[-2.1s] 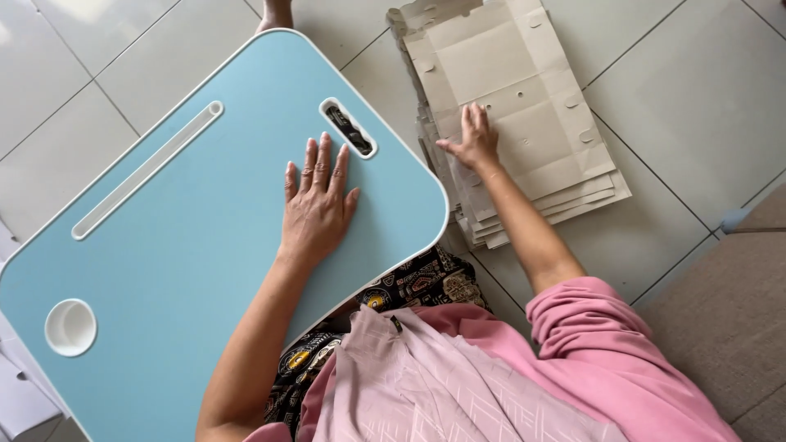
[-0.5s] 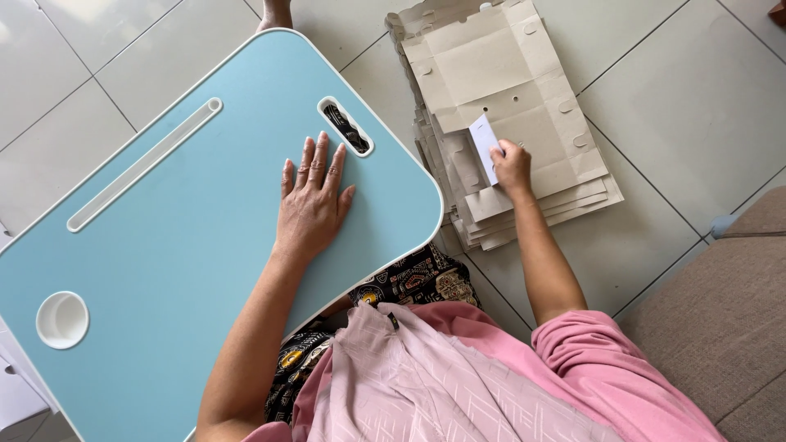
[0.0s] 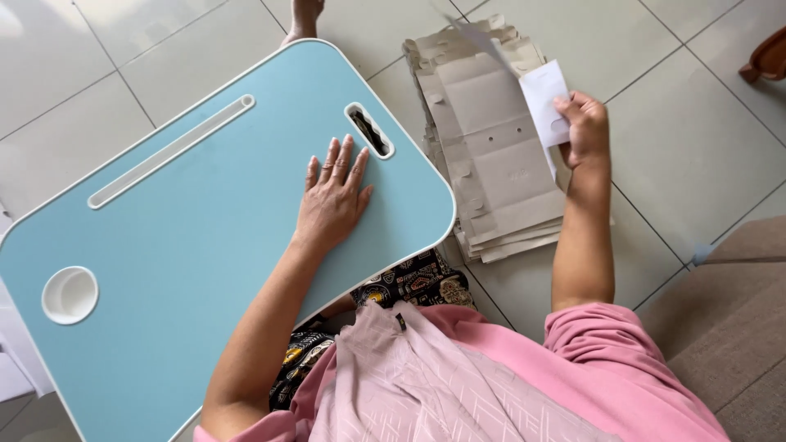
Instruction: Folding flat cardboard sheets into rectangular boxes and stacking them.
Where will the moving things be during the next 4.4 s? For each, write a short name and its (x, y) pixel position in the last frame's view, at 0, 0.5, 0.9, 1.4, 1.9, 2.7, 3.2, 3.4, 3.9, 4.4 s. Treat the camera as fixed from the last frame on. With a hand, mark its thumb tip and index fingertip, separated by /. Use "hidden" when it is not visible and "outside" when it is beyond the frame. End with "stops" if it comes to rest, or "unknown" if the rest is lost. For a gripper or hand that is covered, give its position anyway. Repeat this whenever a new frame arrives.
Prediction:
die-cut cardboard box blank: (522, 92) (311, 130) (229, 203) (249, 207) (251, 221) (265, 213) (272, 212) (274, 209) (269, 242) (249, 214)
left hand: (372, 188)/(366, 151) (229, 183)/(217, 151) (183, 261)/(95, 242) (283, 341)/(268, 312) (270, 361)/(257, 343) (332, 317)/(309, 285) (333, 306)/(311, 273) (297, 310)/(285, 278) (266, 360)/(249, 337) (266, 263)/(245, 234)
right hand: (561, 99)/(560, 101) (299, 165)/(317, 159) (263, 263)/(243, 250) (386, 271)/(369, 250) (397, 276)/(379, 262) (333, 333)/(310, 279) (341, 317)/(318, 267) (370, 278)/(350, 235) (408, 249)/(393, 242) (325, 144)/(314, 115)

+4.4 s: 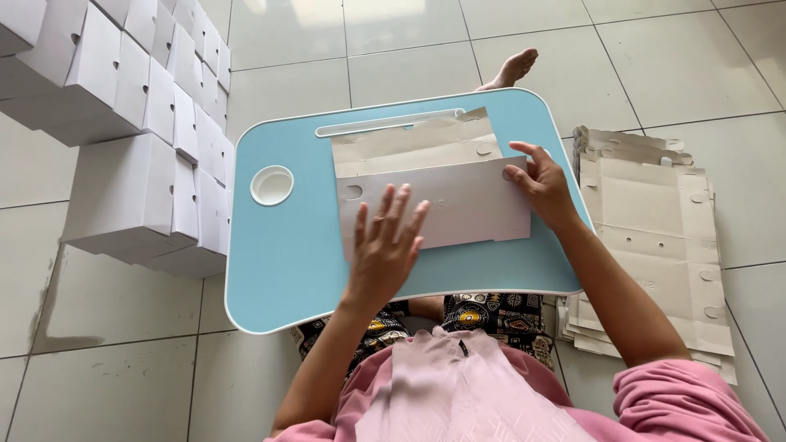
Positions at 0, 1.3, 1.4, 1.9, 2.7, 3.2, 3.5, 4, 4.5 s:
left hand: (420, 234)/(427, 203) (440, 252)/(445, 223) (440, 252)/(446, 221) (436, 235)/(435, 203) (407, 185)/(397, 155) (443, 175)/(436, 145) (372, 168)/(359, 143) stops
right hand: (510, 168)/(511, 143) (416, 125)/(421, 113) (416, 124)/(422, 115) (423, 166)/(426, 165) (453, 156)/(468, 131) (464, 153)/(474, 130) (453, 155)/(463, 131) (414, 156)/(426, 130) (391, 170)/(399, 143)

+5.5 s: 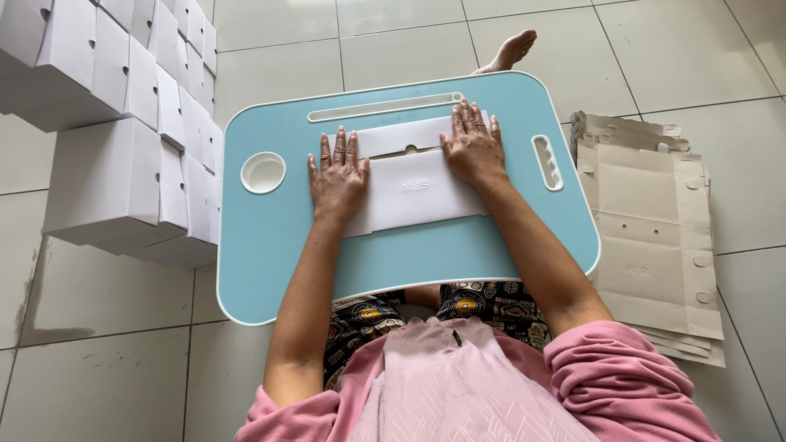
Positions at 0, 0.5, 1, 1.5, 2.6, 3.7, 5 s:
die-cut cardboard box blank: (414, 176) (416, 173) (416, 169) (416, 166) (417, 169) (429, 194) (434, 196)
left hand: (367, 160)/(354, 135) (366, 160)/(353, 134) (366, 158)/(352, 133) (428, 189)/(424, 156) (376, 208)/(375, 210) (406, 275)/(390, 269) (363, 288)/(373, 292)
right hand: (440, 135)/(455, 108) (412, 155)/(416, 125) (471, 125)/(477, 119) (427, 161)/(432, 144) (479, 199)/(477, 195) (491, 268)/(501, 234) (527, 263)/(521, 229)

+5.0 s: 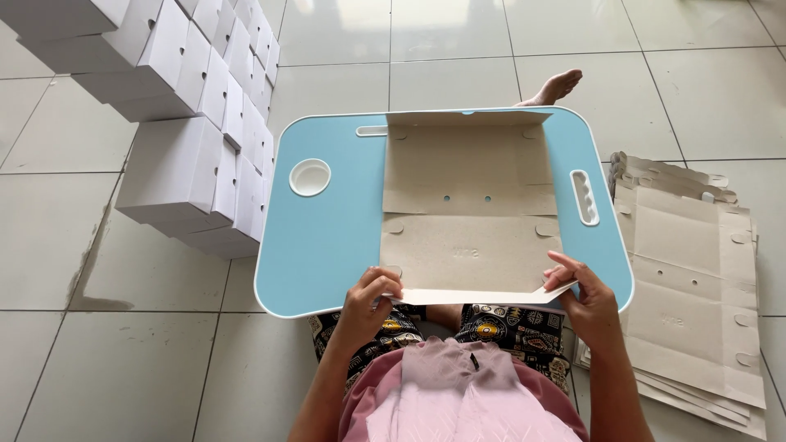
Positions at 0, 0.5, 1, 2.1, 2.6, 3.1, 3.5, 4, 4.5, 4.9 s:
die-cut cardboard box blank: (469, 211) (470, 206) (470, 206) (447, 191) (448, 189) (448, 191) (448, 192) (452, 191) (455, 195) (453, 207)
left hand: (390, 292)/(400, 297) (392, 292)/(402, 286) (399, 285)/(396, 295) (464, 322)/(488, 284) (384, 256)/(402, 221) (380, 222)/(370, 191) (405, 191)/(388, 157) (466, 201)/(453, 171) (490, 223)/(488, 194) (491, 235)/(489, 205)
right hand: (555, 288)/(552, 253) (531, 311)/(558, 269) (524, 305)/(510, 292) (535, 202)/(528, 173) (468, 204)/(483, 174) (466, 206)/(481, 176) (466, 206)/(480, 176) (475, 200)/(482, 175) (533, 133)/(532, 111) (482, 135)/(479, 113)

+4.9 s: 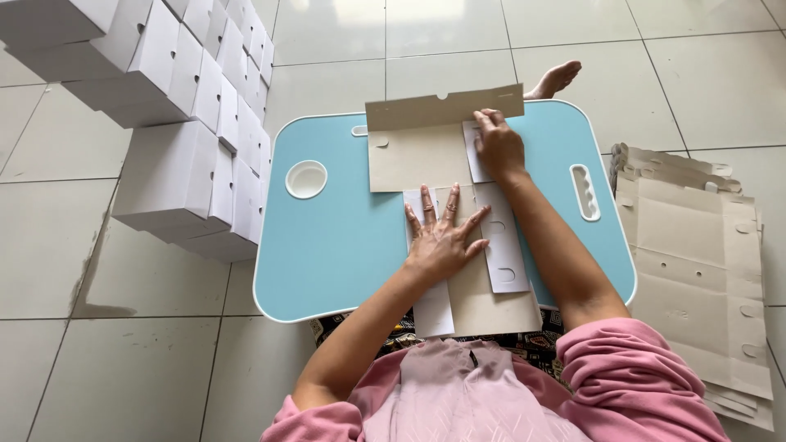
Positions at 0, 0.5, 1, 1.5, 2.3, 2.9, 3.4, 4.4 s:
left hand: (489, 237)/(487, 207) (378, 167)/(367, 146) (419, 169)/(419, 152) (431, 166)/(399, 127) (429, 142)/(413, 119) (385, 230)/(377, 199) (437, 251)/(423, 216) (419, 313)/(418, 288)
right hand: (480, 135)/(475, 112) (475, 135)/(468, 120) (479, 131)/(475, 110) (478, 127)/(516, 83) (460, 132)/(473, 115) (523, 226)/(510, 199) (468, 259)/(485, 218) (487, 324)/(496, 292)

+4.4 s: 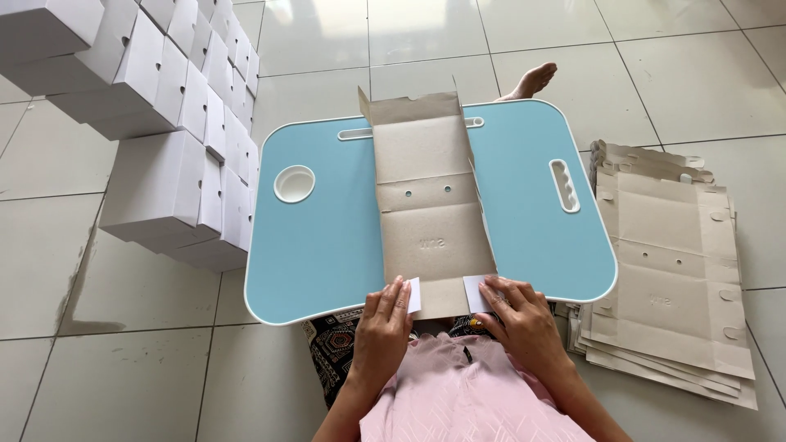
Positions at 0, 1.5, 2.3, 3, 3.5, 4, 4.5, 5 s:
die-cut cardboard box blank: (429, 205) (415, 213) (409, 208) (446, 199) (462, 191) (462, 194) (460, 198) (440, 197)
left hand: (409, 310)/(406, 285) (466, 309)/(464, 285) (453, 299)/(453, 277) (383, 260)/(386, 237) (440, 270)/(441, 248) (449, 285)/(440, 259) (443, 284)/(425, 253) (393, 262)/(400, 249)
right hand: (476, 317)/(483, 284) (475, 283)/(469, 282) (469, 289)/(478, 256) (527, 245)/(523, 238) (448, 297)/(448, 270) (464, 289)/(460, 270) (459, 296)/(454, 275) (475, 277)/(464, 266)

